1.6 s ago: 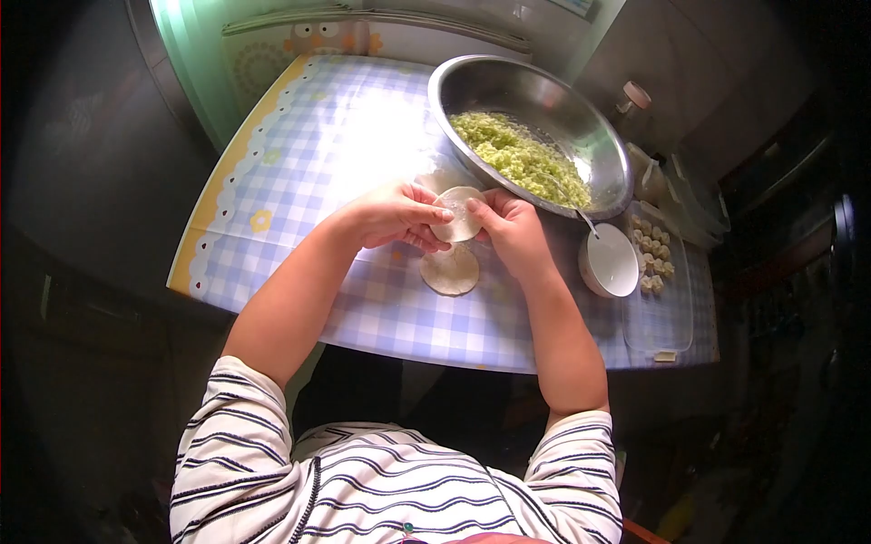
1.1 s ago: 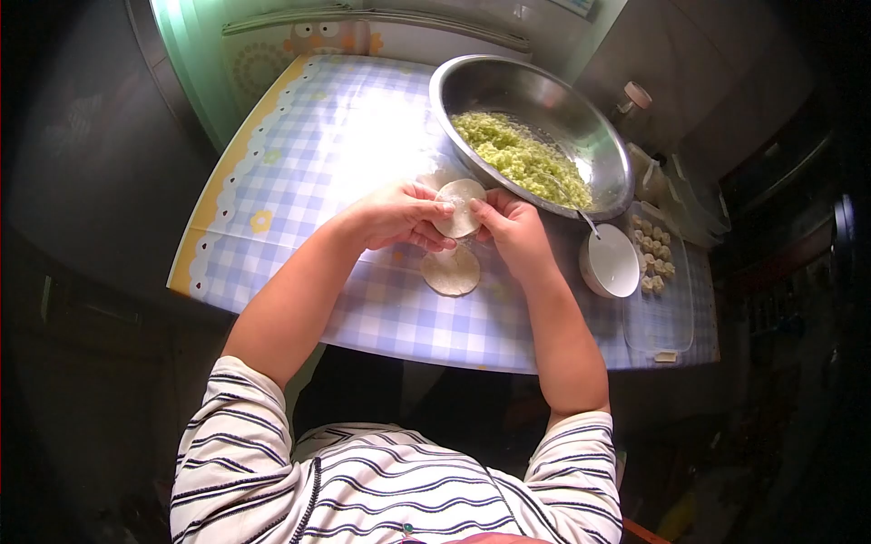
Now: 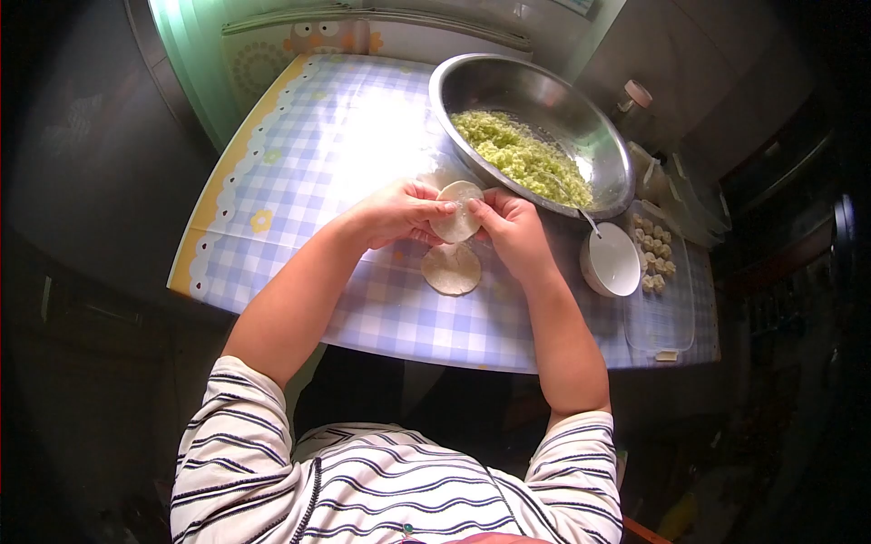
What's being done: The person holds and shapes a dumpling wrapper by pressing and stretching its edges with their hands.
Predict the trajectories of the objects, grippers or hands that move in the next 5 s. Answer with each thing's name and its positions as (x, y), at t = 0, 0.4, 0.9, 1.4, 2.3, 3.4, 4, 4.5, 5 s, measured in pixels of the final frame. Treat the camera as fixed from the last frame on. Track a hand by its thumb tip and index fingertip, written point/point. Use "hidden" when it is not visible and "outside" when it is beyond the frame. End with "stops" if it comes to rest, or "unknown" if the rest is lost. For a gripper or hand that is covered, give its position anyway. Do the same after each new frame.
left hand: (454, 205)/(459, 214) (455, 196)/(462, 209) (458, 202)/(461, 215) (458, 205)/(458, 212) (458, 206)/(459, 211) (453, 198)/(456, 206) (450, 189)/(457, 203) (447, 188)/(456, 198) (458, 198)/(463, 206)

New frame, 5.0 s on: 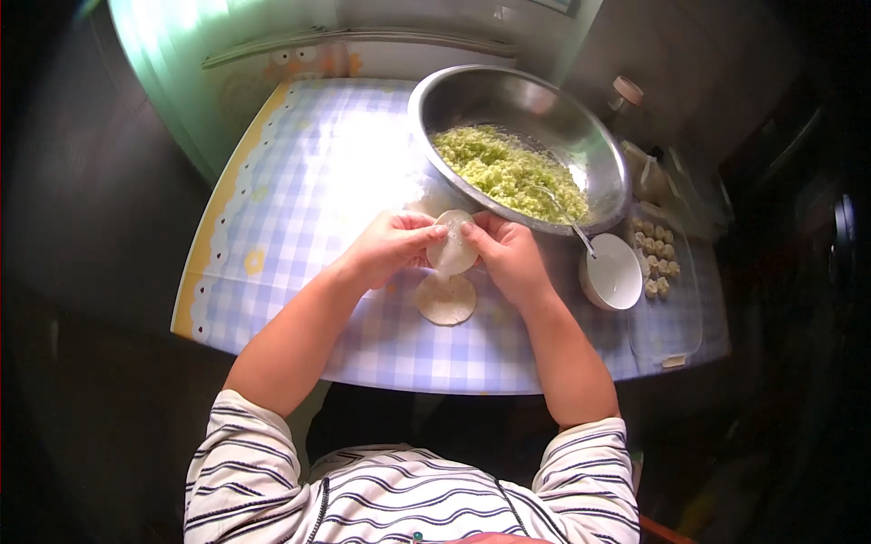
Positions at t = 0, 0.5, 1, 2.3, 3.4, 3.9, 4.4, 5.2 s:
round white dumpling wrapper: (453, 242) (457, 236) (459, 235) (442, 246) (450, 274) stops
left hand: (444, 228)/(451, 234) (441, 208)/(458, 225) (444, 222)/(453, 233) (431, 235)/(439, 244) (443, 273)/(451, 274) (444, 268)/(453, 273) (450, 266)/(460, 274) (444, 268)/(450, 274)
right hand: (466, 227)/(458, 232) (470, 224)/(463, 215) (476, 223)/(466, 210) (457, 244)/(451, 241) (461, 266)/(450, 271) (460, 266)/(447, 266) stops

